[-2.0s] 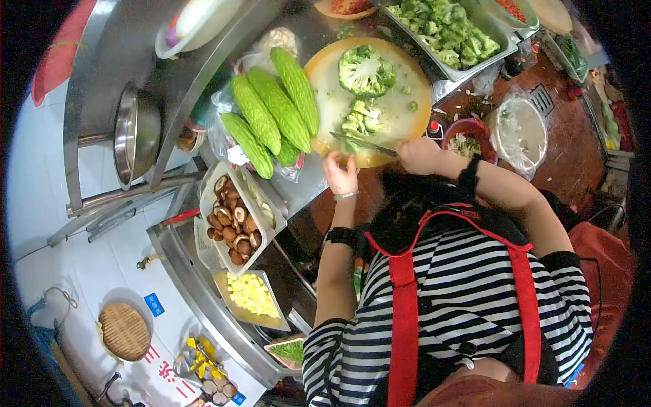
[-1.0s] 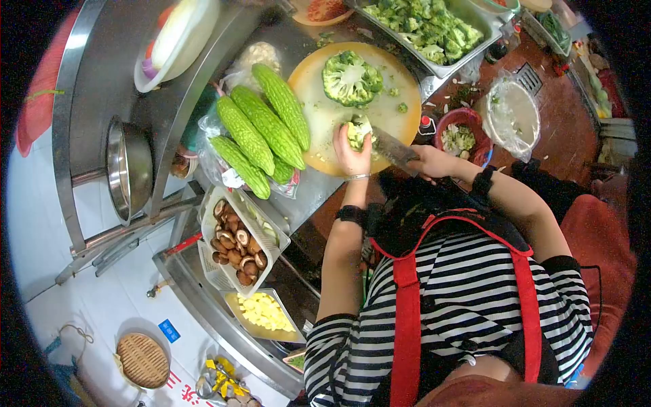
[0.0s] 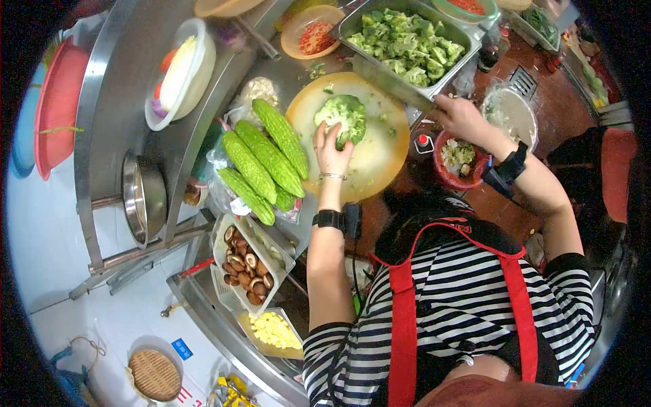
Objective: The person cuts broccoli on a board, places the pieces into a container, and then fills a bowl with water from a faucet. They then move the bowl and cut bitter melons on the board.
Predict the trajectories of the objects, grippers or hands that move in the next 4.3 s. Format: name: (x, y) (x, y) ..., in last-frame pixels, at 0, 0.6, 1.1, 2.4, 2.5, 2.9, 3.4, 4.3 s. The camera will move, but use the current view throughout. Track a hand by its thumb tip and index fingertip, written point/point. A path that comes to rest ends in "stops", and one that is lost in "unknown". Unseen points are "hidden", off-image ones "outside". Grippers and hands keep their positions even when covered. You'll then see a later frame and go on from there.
steel cleaver: (399, 88) (341, 125) (350, 117) (376, 157) (379, 142) (441, 102) (433, 118) (340, 140)
large broccoli chunk: (342, 119) (336, 121) (352, 103) stops
left hand: (346, 141)/(338, 127) (353, 142)/(334, 138) (336, 171)/(331, 164) (363, 174)/(348, 169) (366, 175)/(349, 160) (375, 152)/(369, 139) (321, 145)/(307, 136) (341, 172)/(321, 167)
right hand: (435, 113)/(437, 105) (379, 147)/(378, 139) (383, 138)/(384, 131) (417, 169)/(415, 159) (421, 162)/(422, 151) (463, 140)/(466, 132) (460, 153)/(465, 148) (384, 157)/(381, 151)

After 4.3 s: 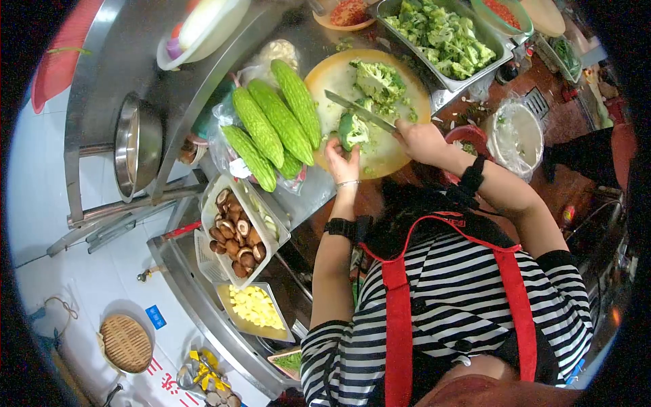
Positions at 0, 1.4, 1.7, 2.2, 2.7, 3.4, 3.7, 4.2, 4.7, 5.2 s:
steel cleaver: (363, 113) (367, 126) (371, 139) (365, 143) (379, 139) (417, 122) (406, 130) (383, 136) (399, 145) (453, 48)
broccoli wedge: (353, 130) (355, 144) (353, 148) (353, 150) (346, 132) (368, 123) (358, 134) (354, 135) (367, 124) (420, 8)
left hand: (355, 147)/(336, 138) (353, 164)/(343, 156) (348, 165)/(338, 157) (352, 167)/(337, 161) (351, 147)/(340, 141) (370, 128)/(355, 118) (359, 142)/(348, 133) (359, 139)/(334, 130) (379, 126)/(360, 117) (430, 10)/outside
right hand: (405, 139)/(402, 132) (410, 151)/(406, 143) (402, 154)/(400, 147) (409, 161)/(406, 151) (415, 157)/(415, 148) (446, 151)/(448, 138) (436, 155)/(441, 146) (417, 157)/(418, 149) (414, 168)/(413, 163) (464, 77)/(463, 68)

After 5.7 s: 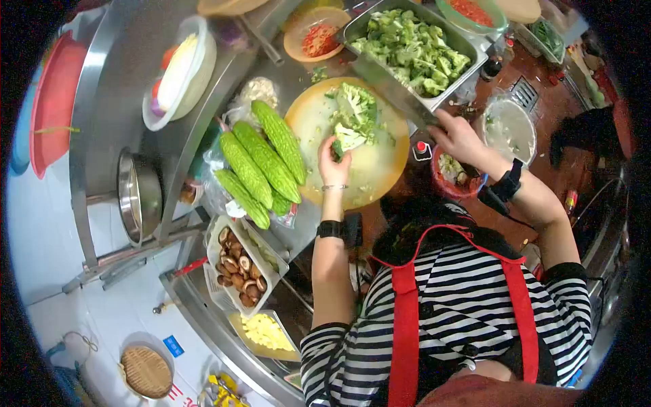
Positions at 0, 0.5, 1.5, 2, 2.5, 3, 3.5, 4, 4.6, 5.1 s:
steel cleaver: (399, 97) (363, 158) (368, 151) (362, 150) (361, 152) (361, 166) (412, 143) (390, 176) (429, 36) (395, 100)
large broccoli chunk: (357, 104) (357, 104) (357, 104) (357, 104) (357, 104) (357, 104) (357, 104) (357, 104) (357, 104) (356, 132)
broccoli wedge: (347, 139) (350, 159) (357, 147) (355, 150) (349, 160) (349, 160) (356, 148) (360, 146) hidden hidden
left hand: (349, 152)/(336, 138) (348, 176)/(337, 170) (354, 161)/(347, 153) (348, 160)/(340, 155) (343, 179)/(328, 175) (345, 183)/(332, 182) (361, 163)/(337, 140) (372, 148)/(349, 138) (354, 49)/(325, 42) (344, 139)/(339, 125)
right hand: (434, 130)/(436, 121) (407, 179)/(405, 168) (405, 177)/(405, 167) (403, 172)/(401, 162) (400, 172)/(397, 161) (404, 185)/(400, 173) (437, 174)/(440, 163) (398, 193)/(393, 183) (448, 65)/(452, 61) (426, 130)/(429, 123)

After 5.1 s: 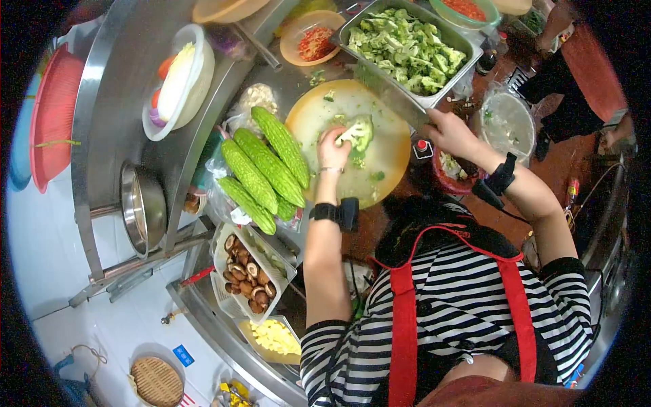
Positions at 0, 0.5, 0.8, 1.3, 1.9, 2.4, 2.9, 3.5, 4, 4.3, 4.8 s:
steel cleaver: (395, 100) (352, 141) (354, 141) (367, 139) (360, 151) (366, 140) (409, 128) (476, 186) (478, 172) (472, 165) (491, 160)
large broccoli chunk: (357, 133) (349, 145) (367, 129) stops
small broccoli floret: hidden hidden (326, 145) (377, 207) (377, 207) (377, 207) (377, 207) (377, 207) (377, 207) (378, 202) (393, 204)
left hand: (346, 142)/(340, 127) (347, 157)/(324, 153) (328, 160)/(315, 151) (366, 153)/(340, 150) (356, 172)/(337, 164) (330, 234)/(322, 232) (368, 292)/(367, 298) (377, 248)/(372, 244) (387, 212)/(380, 208) (379, 203)/(371, 198) (394, 207)/(392, 201)
right hand: (426, 128)/(429, 121) (392, 163)/(392, 155) (387, 162)/(386, 154) (398, 155)/(401, 147) (401, 164)/(397, 157) (405, 157)/(403, 146) (433, 162)/(436, 156) (470, 220)/(472, 212) (468, 188)/(469, 187) (467, 172)/(467, 170) (477, 180)/(482, 174)

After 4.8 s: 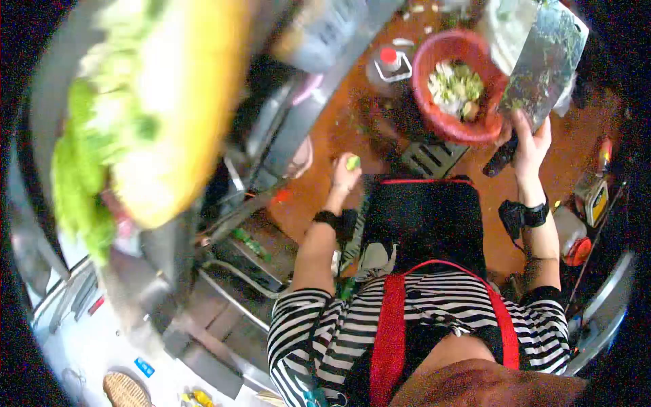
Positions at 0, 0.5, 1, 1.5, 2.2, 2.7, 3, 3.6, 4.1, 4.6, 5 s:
steel cleaver: (542, 69) hidden (89, 194) (132, 177) (86, 63) (100, 96) (112, 110) (110, 96) (95, 120) outside (126, 35)
small broccoli floret: (352, 163) (108, 263) (111, 199) (110, 190) hidden hidden hidden hidden hidden hidden hidden
cluster of broccoli florets: (129, 99) (129, 99) (129, 99) (129, 99) (132, 112) (130, 113) (130, 110) (132, 105) (128, 107) (154, 61) (124, 80)
left hand: (355, 168)/(351, 156) (137, 282)/(107, 251) (131, 212)/(117, 209) (130, 211)/(120, 208) (105, 136)/(92, 134) (105, 142)/(90, 145) (110, 149)/(91, 150) (99, 135)/(93, 132) (110, 150)/(86, 151) (124, 105)/(120, 95) (109, 101)/(77, 107)

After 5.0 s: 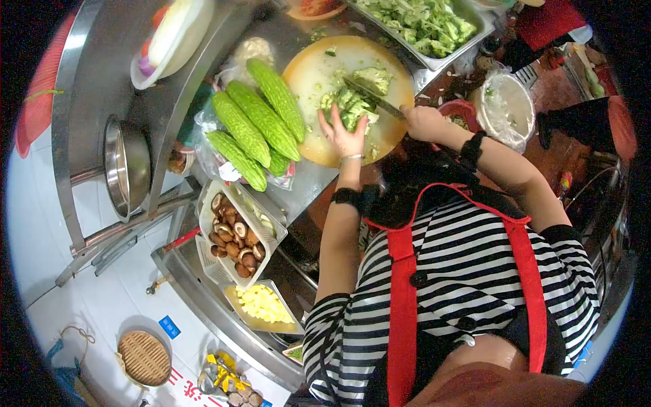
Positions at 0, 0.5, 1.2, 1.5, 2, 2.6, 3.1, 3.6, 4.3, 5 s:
steel cleaver: (376, 99) (403, 57) (467, 7) (488, 29) (501, 42) (508, 52) (538, 75) (554, 111) (522, 74) (403, 79)
cluster of broccoli florets: (352, 106) (365, 49) hidden hidden hidden hidden hidden hidden hidden hidden
clear plastic bag of garlic cloves: (254, 51) (254, 51) (254, 51) (255, 53) (241, 51) (316, 28) outside outside hidden hidden
left hand: (365, 118)/(334, 104) (387, 59)/(362, 43) (239, 65)/(232, 75) (239, 67)/(234, 70) (230, 72)/(230, 77) (277, 17)/(278, 13) outside unknown
right hand: (412, 122)/(410, 115) (425, 94)/(422, 81) (480, 42)/(479, 36) (495, 56)/(494, 51) (505, 70)/(505, 64) (509, 81)/(509, 73) (540, 102)/(538, 94) (550, 139)/(549, 131) (534, 119)/(533, 109) (442, 107)/(441, 96)

